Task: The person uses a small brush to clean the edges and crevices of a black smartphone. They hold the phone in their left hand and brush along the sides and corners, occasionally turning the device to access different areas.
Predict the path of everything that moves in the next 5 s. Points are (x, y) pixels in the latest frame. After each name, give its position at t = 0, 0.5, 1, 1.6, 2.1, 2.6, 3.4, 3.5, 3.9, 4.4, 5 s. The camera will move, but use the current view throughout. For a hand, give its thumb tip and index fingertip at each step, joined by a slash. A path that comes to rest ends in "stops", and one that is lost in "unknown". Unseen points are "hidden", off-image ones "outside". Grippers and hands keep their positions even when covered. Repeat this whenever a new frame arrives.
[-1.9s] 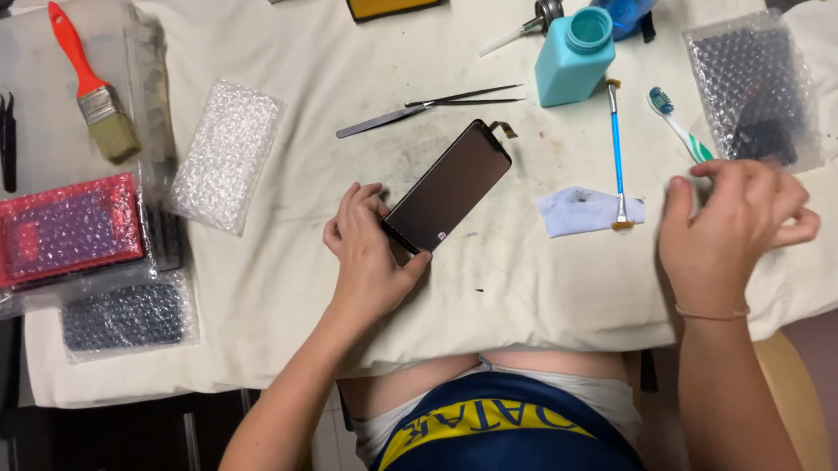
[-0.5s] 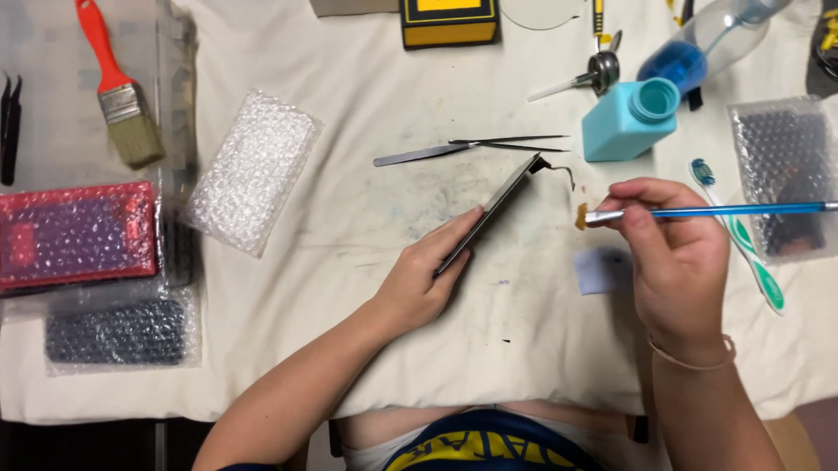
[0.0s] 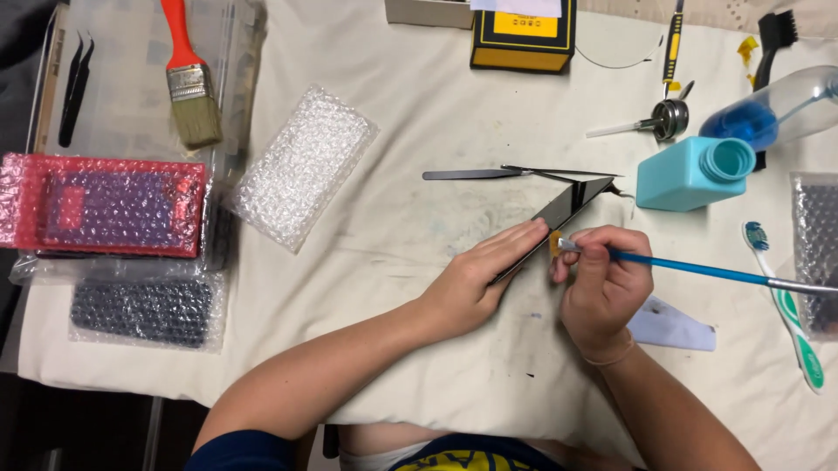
small blue double-ended brush: (707, 271) (651, 289) (628, 315) (646, 306) (616, 336) (649, 304) (657, 295) (658, 296) (673, 273) (696, 254) (708, 255)
right hand: (599, 238)/(586, 240) (537, 271)/(544, 271) (522, 272)/(517, 270) (533, 262)/(529, 262) (507, 283)/(504, 279) (545, 253)/(536, 249) (551, 249)/(540, 252) (549, 250)/(539, 253) (565, 234)/(557, 240) (594, 219)/(581, 223) (601, 215)/(589, 219)

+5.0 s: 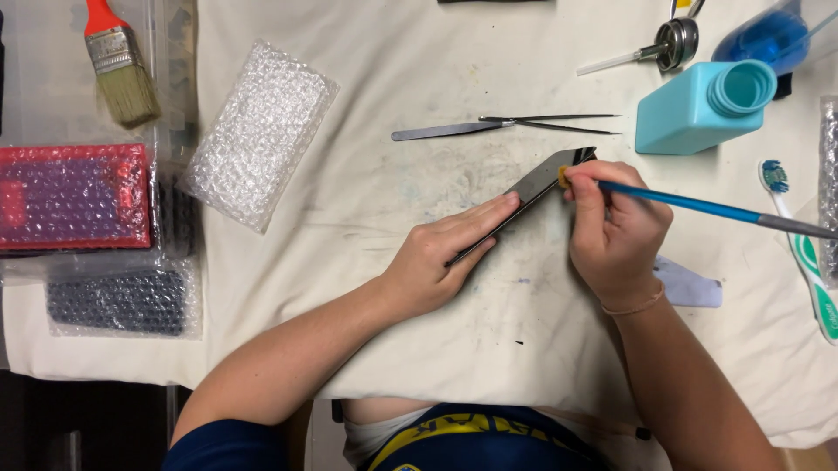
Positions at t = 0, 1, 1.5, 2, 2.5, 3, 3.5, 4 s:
small blue double-ended brush: (707, 207) (728, 162) (712, 183) (698, 186) (677, 209) (632, 240) (618, 254) (577, 282)
right hand: (585, 168)/(572, 173) (615, 150)/(600, 158) (594, 158)/(579, 166) (580, 168)/(568, 173) (561, 182)/(550, 184) (530, 206)/(521, 205) (516, 218)/(504, 217) (488, 240)/(477, 234)

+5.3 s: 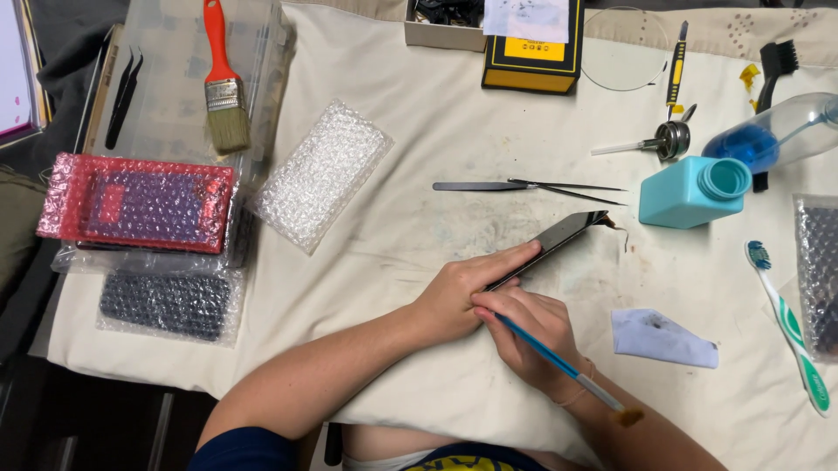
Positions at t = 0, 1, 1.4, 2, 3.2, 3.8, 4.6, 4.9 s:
small blue double-ended brush: (550, 356) (588, 327) (610, 317) (625, 302) (655, 280) (654, 284) (680, 264) (693, 254)
right hand: (480, 306)/(478, 302) (508, 283)/(501, 283) (526, 273)/(517, 271) (539, 267)/(528, 266) (562, 251)/(553, 252) (563, 252)/(553, 253) (578, 234)/(568, 237) (590, 229)/(577, 232)

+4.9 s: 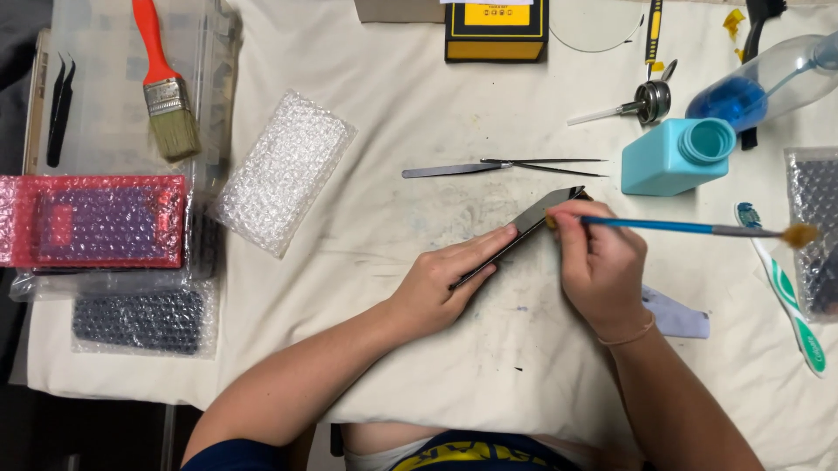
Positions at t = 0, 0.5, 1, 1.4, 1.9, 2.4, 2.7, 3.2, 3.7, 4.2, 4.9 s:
small blue double-ended brush: (674, 226) (714, 208) (716, 213) (695, 219) (666, 231) (649, 248) (632, 269) (621, 272) (608, 285) (578, 314) (548, 332)
right hand: (565, 207)/(552, 211) (612, 182)/(595, 187) (608, 185)/(591, 189) (586, 193)/(574, 196) (556, 215)/(550, 214) (540, 226)/(536, 223) (528, 228)/(528, 224) (519, 236)/(517, 235) (504, 252)/(502, 248) (488, 265)/(479, 260) (463, 291)/(455, 280)

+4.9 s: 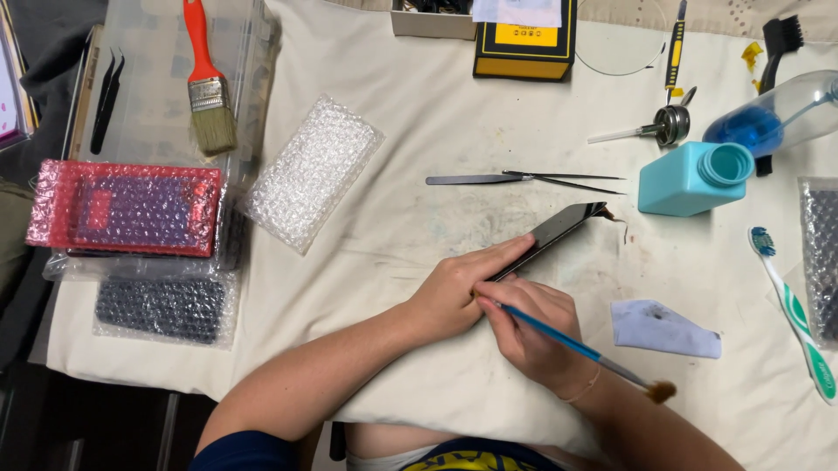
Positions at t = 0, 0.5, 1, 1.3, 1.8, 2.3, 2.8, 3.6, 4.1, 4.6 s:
small blue double-ended brush: (566, 340) (560, 344) (568, 335) (596, 315) (610, 309) (635, 289) (655, 275) (662, 266) (701, 245) (735, 225)
left hand: (513, 277)/(532, 241) (507, 281)/(529, 241) (494, 282)/(527, 239) (510, 277)/(533, 241) stops
right hand: (483, 296)/(477, 284) (484, 296)/(480, 294) (486, 296)/(480, 289) (503, 278)/(497, 270) (515, 270)/(513, 264) (538, 256)/(530, 250) (548, 247)/(543, 240) (560, 235)/(556, 230) (591, 215)/(587, 211) (612, 205)/(605, 201)

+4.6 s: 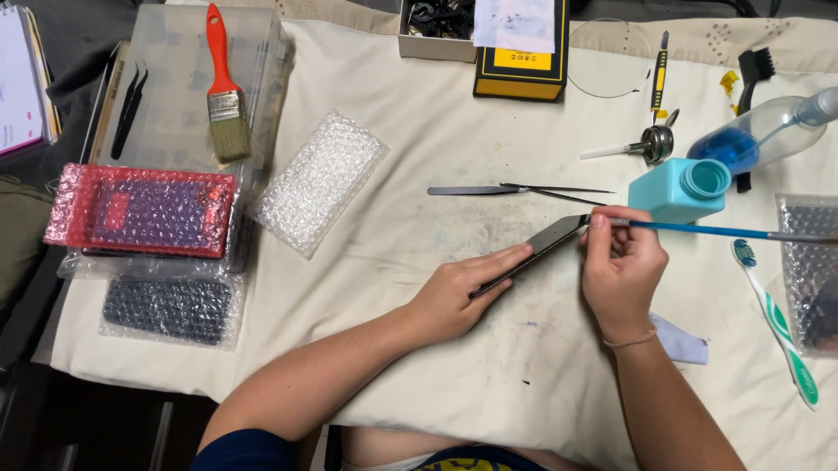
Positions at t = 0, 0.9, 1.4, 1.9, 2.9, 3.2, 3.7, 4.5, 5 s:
black smartphone screen with flex cable: (532, 251) (531, 250) (530, 249) (531, 251) (532, 250) (532, 252) (529, 252) (550, 230) (544, 233)
small blue double-ended brush: (717, 232) (688, 252) (665, 263) (624, 283) (526, 349) (665, 320) (807, 275) (750, 204) (718, 248)
left hand: (509, 280)/(532, 248) (508, 277)/(530, 245) (507, 278)/(529, 246) (508, 280)/(526, 242) (507, 300)/(524, 246) (488, 291)/(516, 253) (519, 255)/(512, 251) (504, 274)/(590, 187) (504, 247)/(586, 180)
right hand: (604, 213)/(597, 209) (588, 221)/(583, 216) (571, 230)/(567, 225) (534, 256)/(529, 249) (467, 300)/(467, 297) (550, 267)/(545, 259) (719, 225)/(676, 221) (619, 193)/(598, 195) (579, 219)/(561, 220)

